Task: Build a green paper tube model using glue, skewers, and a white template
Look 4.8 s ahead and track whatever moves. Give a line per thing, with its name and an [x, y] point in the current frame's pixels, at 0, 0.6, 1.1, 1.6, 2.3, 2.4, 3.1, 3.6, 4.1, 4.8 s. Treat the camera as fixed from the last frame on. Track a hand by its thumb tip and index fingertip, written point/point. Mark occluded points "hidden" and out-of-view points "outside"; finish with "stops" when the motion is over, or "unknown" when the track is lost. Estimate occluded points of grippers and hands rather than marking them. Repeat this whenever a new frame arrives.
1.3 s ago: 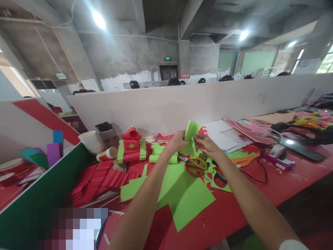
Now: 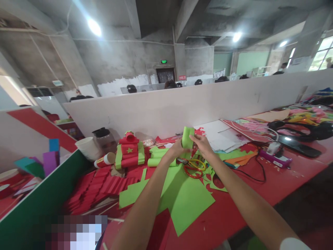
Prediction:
green paper tube: [188, 139] [189, 141] [187, 144] [191, 140] [186, 134] [186, 133] [185, 137] [186, 137] [183, 136] [182, 132]
left hand: [194, 151]/[192, 141] [196, 155]/[194, 142] [195, 148]/[192, 141] [195, 156]/[194, 139] [181, 138]/[174, 133] [180, 137]/[172, 132] [182, 139]/[181, 140] [180, 139]/[179, 141] [174, 136]/[174, 138] [175, 136]/[172, 139]
right hand: [190, 137]/[189, 138] [193, 134]/[192, 138] [191, 136]/[191, 139] [199, 130]/[199, 134] [191, 136]/[193, 134] [191, 137]/[193, 135] [187, 142]/[188, 138] [189, 139]/[191, 138] unknown

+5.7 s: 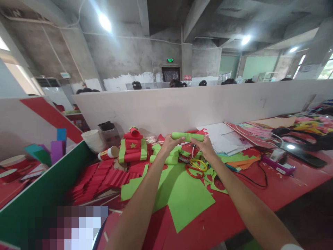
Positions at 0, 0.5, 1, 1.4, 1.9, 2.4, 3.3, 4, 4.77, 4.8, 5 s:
green paper tube: [188, 137] [188, 136] [188, 138] [189, 135] [190, 135] [187, 136] [185, 136] [187, 140] [188, 143] stops
left hand: [186, 139]/[182, 142] [187, 137]/[183, 141] [186, 140]/[181, 142] [186, 135]/[177, 130] [180, 133]/[177, 137] [179, 138]/[174, 134] [180, 138]/[176, 138] [187, 149]/[187, 136] [182, 153]/[189, 146] stops

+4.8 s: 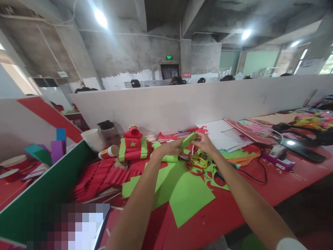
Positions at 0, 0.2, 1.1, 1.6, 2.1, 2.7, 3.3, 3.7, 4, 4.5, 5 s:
green paper tube: [188, 140] [188, 141] [187, 137] [186, 133] [186, 137] [186, 137] [189, 138] [186, 137] [184, 137] [183, 137] [187, 136]
left hand: [182, 151]/[189, 144] [180, 150]/[188, 144] [181, 142]/[183, 131] [178, 134]/[175, 128] [185, 140]/[181, 130] [180, 136]/[179, 131] [183, 136]/[183, 133] [185, 138]/[178, 130] [181, 138]/[175, 130] [172, 136]/[169, 131] [169, 148]/[168, 146]

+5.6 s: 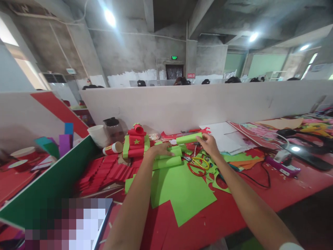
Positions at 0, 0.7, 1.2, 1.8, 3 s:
green paper tube: [189, 138] [185, 138] [183, 142] [182, 147] [177, 147]
green paper tube: [174, 149] [180, 158] [178, 157] stops
left hand: [174, 156]/[172, 148] [169, 162]/[174, 155] [167, 159]/[168, 154] [170, 154]/[171, 143] [170, 146]/[169, 141]
right hand: [197, 137]/[204, 142] [193, 140]/[197, 141] unknown

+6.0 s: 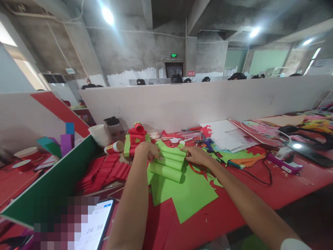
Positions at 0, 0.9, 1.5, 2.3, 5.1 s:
green paper tube: [174, 151] [178, 147] [181, 146] stops
green paper tube: [173, 157] [176, 152] [176, 154] [177, 151] [178, 152]
right hand: [188, 159]/[180, 150] [186, 161]/[180, 151] [181, 169]/[175, 159] [177, 164]/[174, 155] [219, 136]/[225, 137]

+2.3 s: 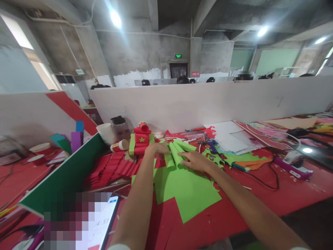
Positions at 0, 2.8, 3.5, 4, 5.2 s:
green paper tube: [169, 158] [169, 154] [169, 142] [168, 137] [165, 130]
white L-shaped template: [229, 132] [227, 131] [219, 113] [223, 94] [196, 117]
left hand: [172, 155]/[168, 143] [172, 151]/[168, 143] [172, 135]/[169, 130] [171, 132]/[169, 132] [166, 125]/[167, 125]
right hand: [181, 164]/[177, 155] [223, 137]/[229, 138] [223, 124]/[223, 123] [221, 106]/[224, 107] [200, 129]/[200, 132]

